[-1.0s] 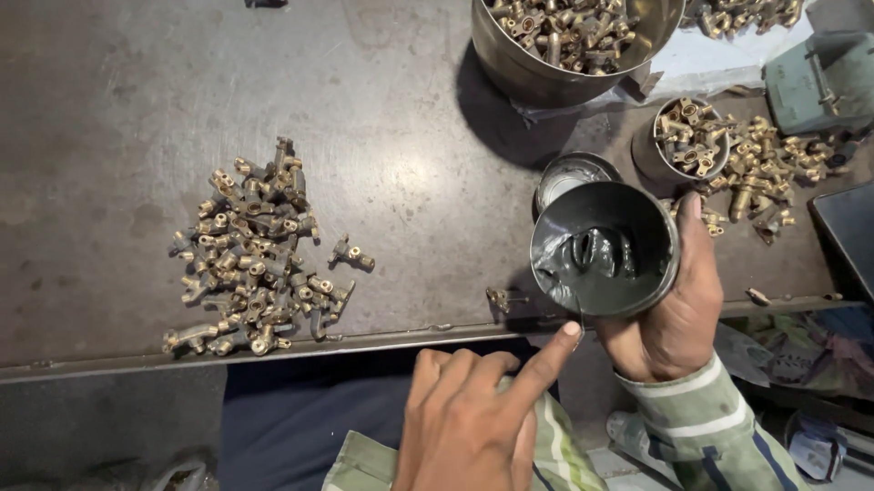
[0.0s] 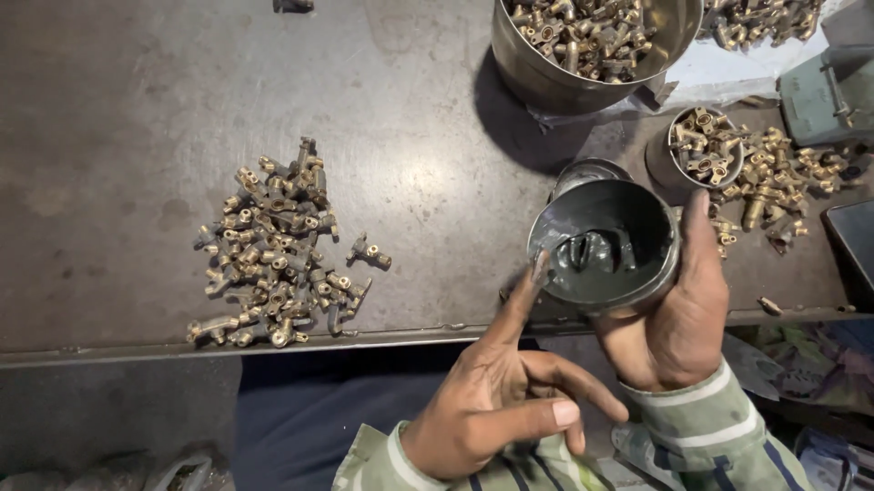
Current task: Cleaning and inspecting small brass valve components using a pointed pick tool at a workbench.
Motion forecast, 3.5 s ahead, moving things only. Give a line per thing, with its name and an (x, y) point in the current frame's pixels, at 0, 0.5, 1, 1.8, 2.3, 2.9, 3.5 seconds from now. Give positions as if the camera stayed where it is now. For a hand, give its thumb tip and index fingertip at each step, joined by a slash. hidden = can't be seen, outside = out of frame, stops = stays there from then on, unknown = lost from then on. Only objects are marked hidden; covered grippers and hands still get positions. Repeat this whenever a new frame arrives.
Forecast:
round metal tin of dark grease: (604, 248) (618, 250) (568, 293) (548, 323) (567, 294) (609, 198) (604, 192)
left hand: (565, 407)/(537, 252) (520, 383)/(512, 267) (449, 355)/(480, 261) (431, 349)/(453, 257) (469, 378)/(488, 268) (414, 377)/(381, 297) (448, 385)/(401, 293)
right hand: (708, 197)/(615, 185) (726, 190)/(617, 178) (636, 240)/(558, 210) (594, 262)/(516, 242) (638, 218)/(569, 217) (583, 197)/(611, 144) (576, 191)/(619, 119)

